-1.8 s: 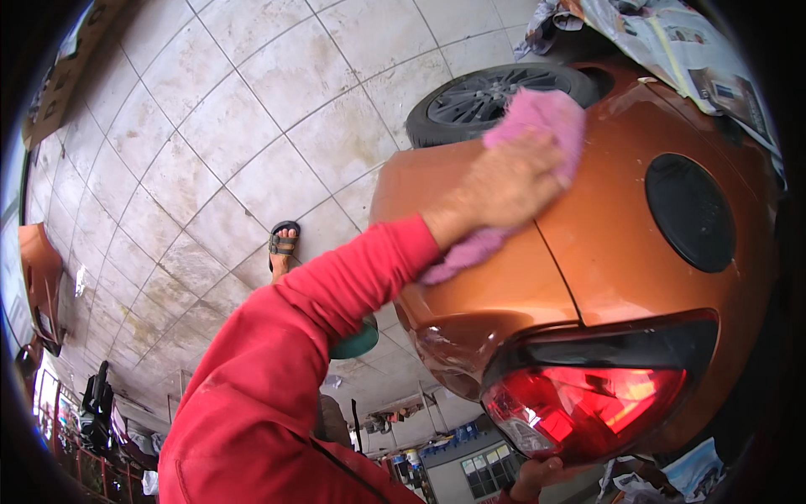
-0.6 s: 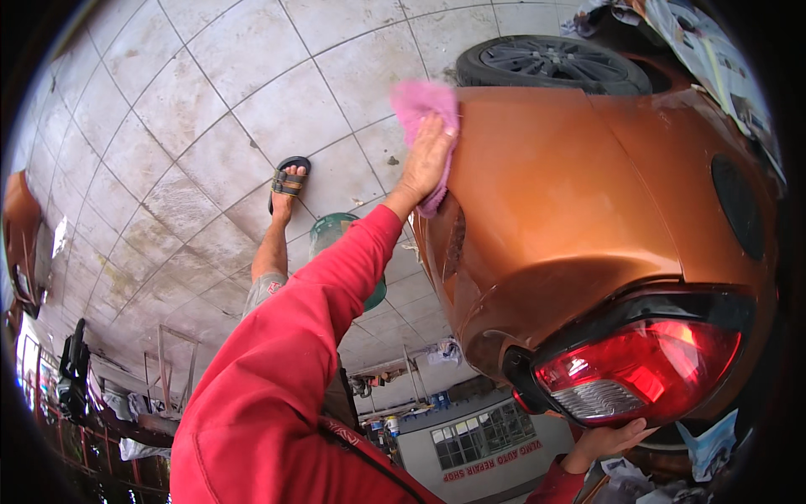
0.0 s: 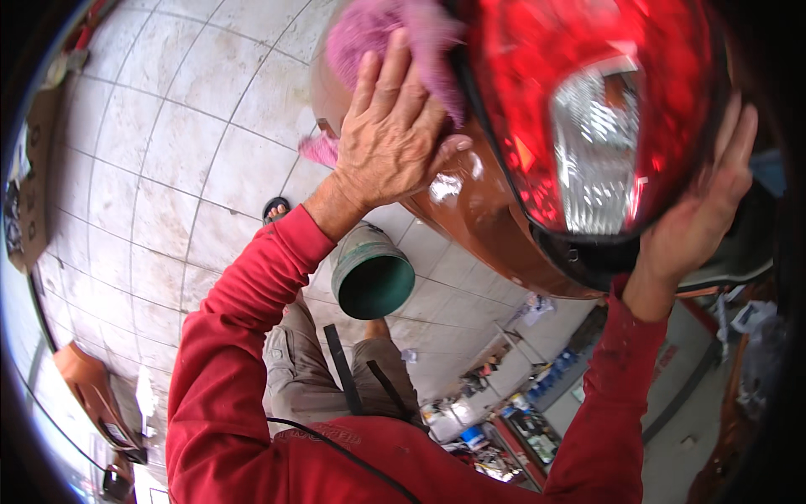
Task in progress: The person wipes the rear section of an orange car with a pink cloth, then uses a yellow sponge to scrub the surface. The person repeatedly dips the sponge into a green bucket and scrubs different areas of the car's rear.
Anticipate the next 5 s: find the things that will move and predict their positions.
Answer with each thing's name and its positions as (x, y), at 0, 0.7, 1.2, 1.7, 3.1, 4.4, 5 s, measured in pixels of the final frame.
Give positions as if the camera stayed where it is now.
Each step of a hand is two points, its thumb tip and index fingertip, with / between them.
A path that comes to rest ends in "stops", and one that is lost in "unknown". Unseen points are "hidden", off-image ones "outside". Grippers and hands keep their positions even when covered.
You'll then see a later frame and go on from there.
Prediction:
pink cloth: (384, 57) (465, 206) (473, 231) (559, 283) (446, 235) (392, 196) (483, 253)
left hand: (466, 139)/(445, 85) (486, 254)/(493, 231) (514, 252)/(532, 242) (529, 218)/(534, 186) (549, 220)/(537, 182) (564, 216)/(557, 179) (558, 175)/(546, 149)
right hand: (739, 166)/(743, 111) (499, 296)/(521, 269) (441, 244)/(483, 224) (554, 278)/(560, 275) (418, 240)/(451, 232) (398, 191)/(398, 178) (496, 232)/(510, 242)

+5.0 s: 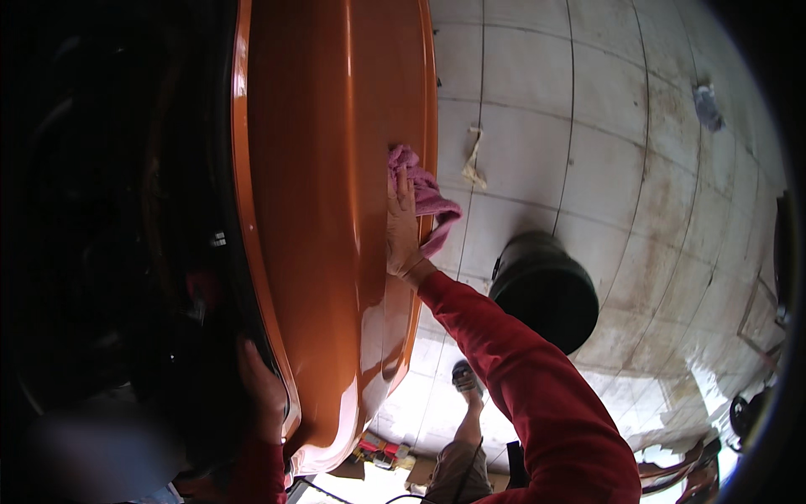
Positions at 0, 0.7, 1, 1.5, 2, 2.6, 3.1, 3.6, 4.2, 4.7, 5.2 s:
pink cloth: (422, 195) (459, 39) (425, 115) (420, 327) (432, 417) hidden hidden (636, 454) hidden hidden outside
left hand: (243, 345)/(250, 330) (266, 379)/(245, 359) (259, 379)/(237, 360) (234, 329)/(219, 308) (255, 324)/(236, 303) unknown
right hand: (370, 220)/(366, 175) (406, 6)/outside (408, 138)/(410, 109) (395, 340)/(399, 323) (463, 383)/(449, 388) (628, 398)/(613, 416) (654, 406)/(645, 428) (648, 442)/(646, 432) unknown

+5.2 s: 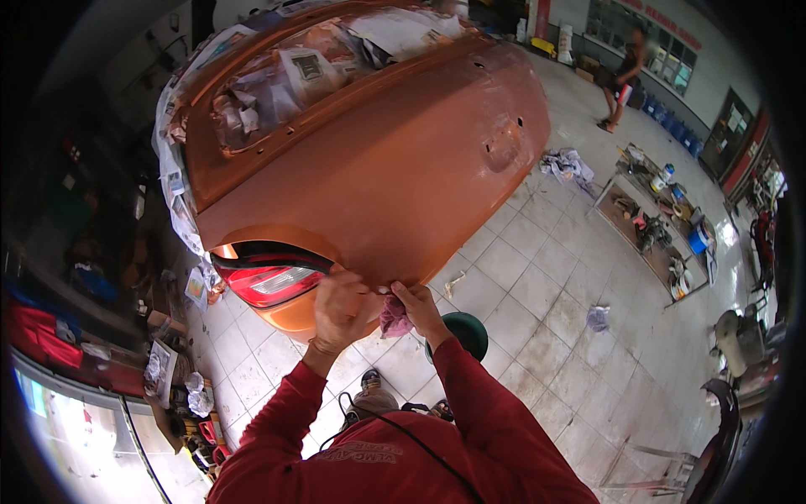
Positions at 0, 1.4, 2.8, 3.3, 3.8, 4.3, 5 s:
pink cloth: (395, 318) (530, 481) (530, 186) (536, 197) (613, 224) (612, 200) (617, 192)
orange car tailgate: (384, 170) (387, 167) (396, 172) (454, 123) (481, 109) (461, 83) (440, 51)
left hand: (369, 292)/(361, 283) (312, 276)/(306, 278) (298, 308)/(286, 315) (516, 154)/(502, 132) (496, 152)/(485, 136) (486, 158)/(480, 143) (476, 156)/(459, 151)
right hand: (395, 278)/(391, 300) (542, 458)/(535, 471) (516, 171)/(521, 150) (519, 180)/(505, 158) (601, 206)/(603, 217) (613, 189)/(617, 190) (615, 175)/(614, 174)

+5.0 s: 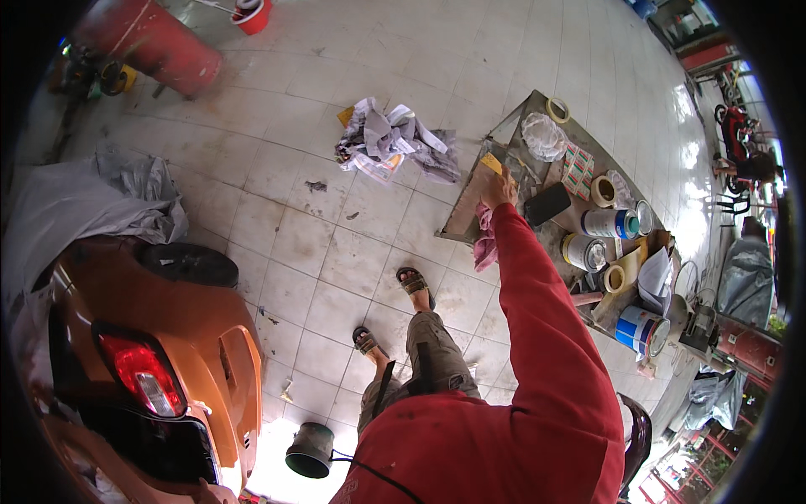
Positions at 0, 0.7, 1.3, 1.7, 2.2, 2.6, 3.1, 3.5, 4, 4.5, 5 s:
pink cloth: (486, 237) (424, 274) (224, 489) (223, 494) (222, 477) (236, 494) (238, 499) (237, 498) (154, 501) hidden hidden
orange car tailgate: (113, 476) (139, 482) outside outside (190, 500) (188, 500) (189, 497) (184, 495) outside (157, 459) hidden
yellow and gray sanding sponge: (492, 164) (349, 278) outside outside outside outside outside outside outside (299, 481) hidden
left hand: (208, 479)/(197, 481) (212, 474)/(201, 472) (227, 465)/(216, 462) outside (227, 503)/(221, 497) outside/(227, 498) outside outside (278, 503)/(276, 503) (305, 458)/(306, 458) (324, 406)/(326, 404)
right hand: (487, 187)/(486, 177) (406, 256)/(398, 249) (208, 501)/(205, 495) (216, 502)/(210, 495) (215, 485)/(217, 475) (223, 496)/(221, 491) (229, 497)/(231, 498) (235, 500)/(226, 497) outside (180, 460)/(172, 446) (233, 438)/(230, 426)

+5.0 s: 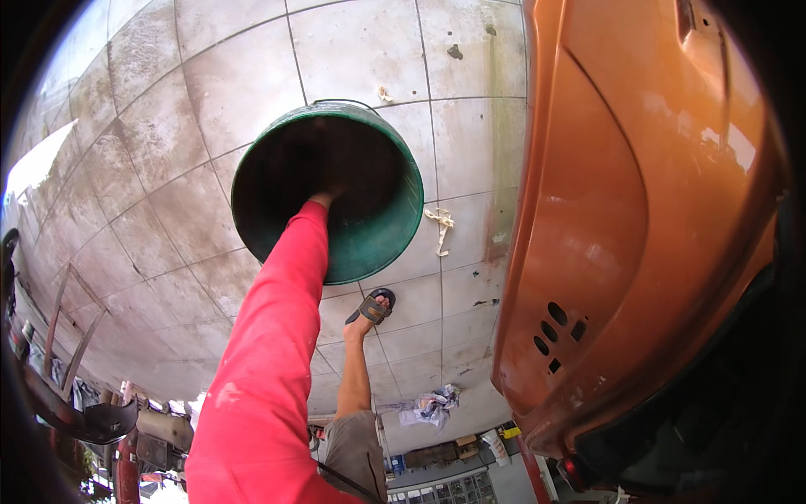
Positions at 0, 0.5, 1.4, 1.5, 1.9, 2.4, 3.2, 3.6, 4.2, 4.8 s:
pink cloth: hidden hidden outside outside (689, 497) outside (708, 451) (716, 427) (716, 432) (715, 441)
orange car tailgate: hidden hidden (683, 408) (690, 394) (710, 407) (698, 430) (695, 424) (697, 402) (697, 409) (698, 420)
yellow and gray sanding sponge: hidden hidden hidden hidden hidden hidden (658, 424) (663, 433) (626, 394) (600, 416)
left hand: (349, 183)/(346, 174) (334, 195)/(334, 188) (352, 188)/(353, 165) (335, 180)/(331, 161) (327, 181)/(322, 162) (333, 181)/(325, 168) (694, 428)/(713, 386) (704, 438)/(706, 412) (707, 396)/(674, 337) (650, 423)/(639, 379)
right hand: (553, 426)/(553, 415) (567, 451)/(566, 437) outside/(673, 501) outside/(678, 496) unknown

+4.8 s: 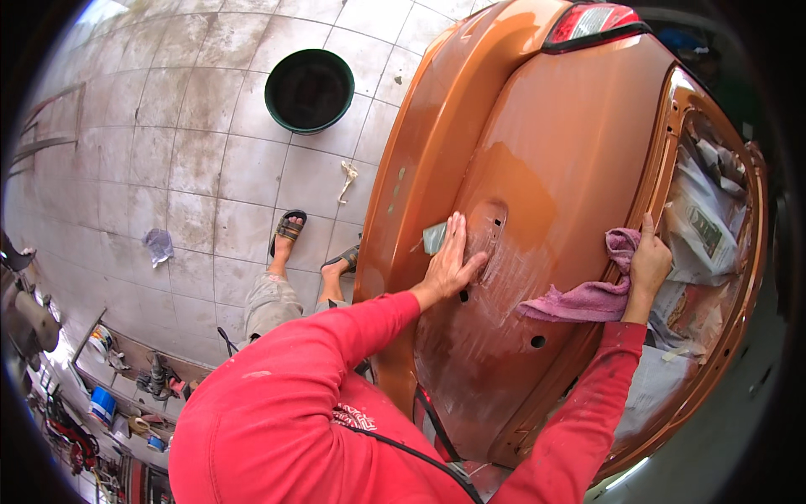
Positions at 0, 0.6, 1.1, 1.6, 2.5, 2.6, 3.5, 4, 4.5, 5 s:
pink cloth: (594, 290) (586, 271) (582, 276) (583, 277) (565, 268) (560, 246) (307, 113) (305, 118) (311, 137) (499, 202)
orange car tailgate: (554, 265) (542, 242) (544, 253) (549, 250) (536, 245) (528, 220) (554, 170) stops
yellow and gray sanding sponge: (438, 237) (451, 157) (489, 215) (506, 229) (477, 211) (457, 154) (285, 95) (281, 108) (275, 127) (472, 158)
left hand: (489, 244)/(465, 206) (505, 157)/(490, 130) (547, 235)/(516, 189) (548, 276)/(540, 214) (515, 215)/(513, 182) (497, 166)/(500, 140) (319, 116)/(319, 104) (293, 124)/(289, 121) (275, 129)/(282, 128) (474, 167)/(481, 149)
right hand: (648, 212)/(640, 247) (638, 194)/(633, 222) (638, 205)/(631, 229) (641, 206)/(633, 228) (630, 204)/(622, 225) (631, 186)/(622, 207) (331, 198)/(346, 182) (298, 237)/(305, 234) (337, 106)/(311, 111) (492, 213)/(500, 196)

